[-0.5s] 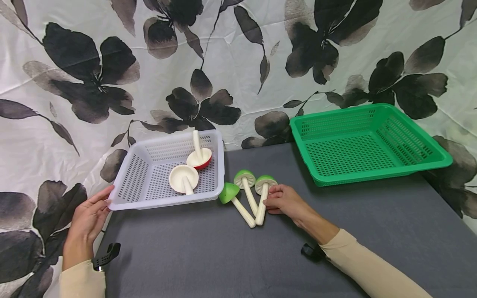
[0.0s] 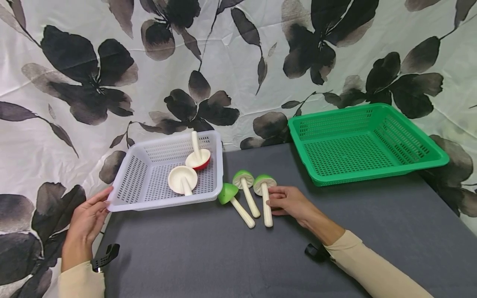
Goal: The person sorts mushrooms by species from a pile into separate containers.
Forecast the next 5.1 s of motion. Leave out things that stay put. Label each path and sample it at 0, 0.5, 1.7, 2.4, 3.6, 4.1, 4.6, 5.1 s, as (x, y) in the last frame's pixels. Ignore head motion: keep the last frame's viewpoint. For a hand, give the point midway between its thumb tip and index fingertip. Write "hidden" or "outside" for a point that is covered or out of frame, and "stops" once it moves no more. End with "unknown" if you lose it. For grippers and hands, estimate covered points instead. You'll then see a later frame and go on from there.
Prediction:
green-capped toy mushroom: (265, 195) (265, 185) (287, 143) (310, 131) (324, 127) (322, 132) (312, 153) (312, 153)
right hand: (272, 195) (271, 186) (295, 145) (319, 131) (332, 127) (329, 132) stops

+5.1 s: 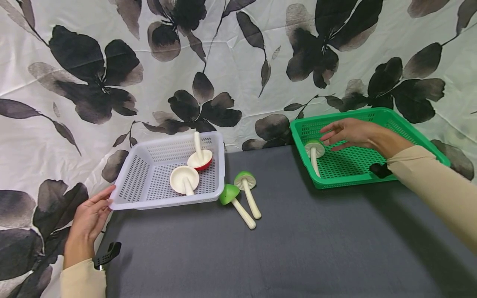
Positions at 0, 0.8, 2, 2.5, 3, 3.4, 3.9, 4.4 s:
right hand: (328, 136) (321, 134) (279, 167) (269, 177) (262, 183) (258, 189) (254, 195) (255, 191)

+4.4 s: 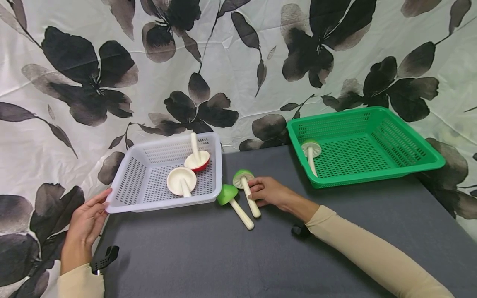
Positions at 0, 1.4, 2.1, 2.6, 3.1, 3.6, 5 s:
green-capped toy mushroom: (247, 189) (286, 151) (308, 137) (325, 132) (339, 132) (340, 148) hidden
right hand: (253, 191) (293, 152) (316, 137) (332, 132) (346, 130) (350, 139) (308, 150)

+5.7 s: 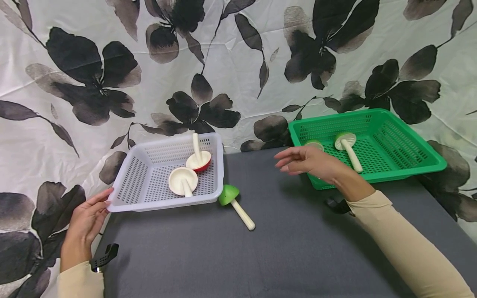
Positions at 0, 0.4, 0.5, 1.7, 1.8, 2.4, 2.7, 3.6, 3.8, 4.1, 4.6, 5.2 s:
green-capped toy mushroom: (236, 204) (236, 204) (236, 204) (236, 204) (236, 204) (236, 204) (235, 204) (252, 188) (257, 180) (266, 170) (294, 147) (320, 134)
right hand: (286, 163) (275, 170) (272, 172) (251, 197) (249, 198) (246, 205) (244, 208) (261, 190) (266, 184) (276, 173) (303, 151) (330, 136)

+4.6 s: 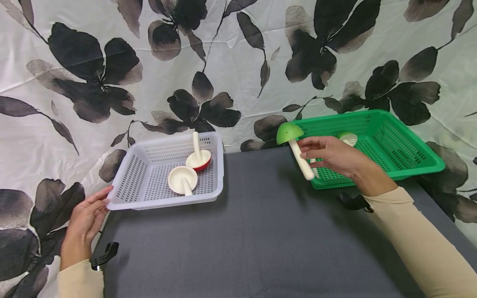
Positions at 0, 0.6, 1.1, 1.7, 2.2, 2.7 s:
green-capped toy mushroom: (294, 146) (320, 133) (336, 133) (342, 134) (337, 156) (337, 156)
right hand: (304, 149) (331, 136) (346, 133) (352, 135) (347, 137) (343, 137)

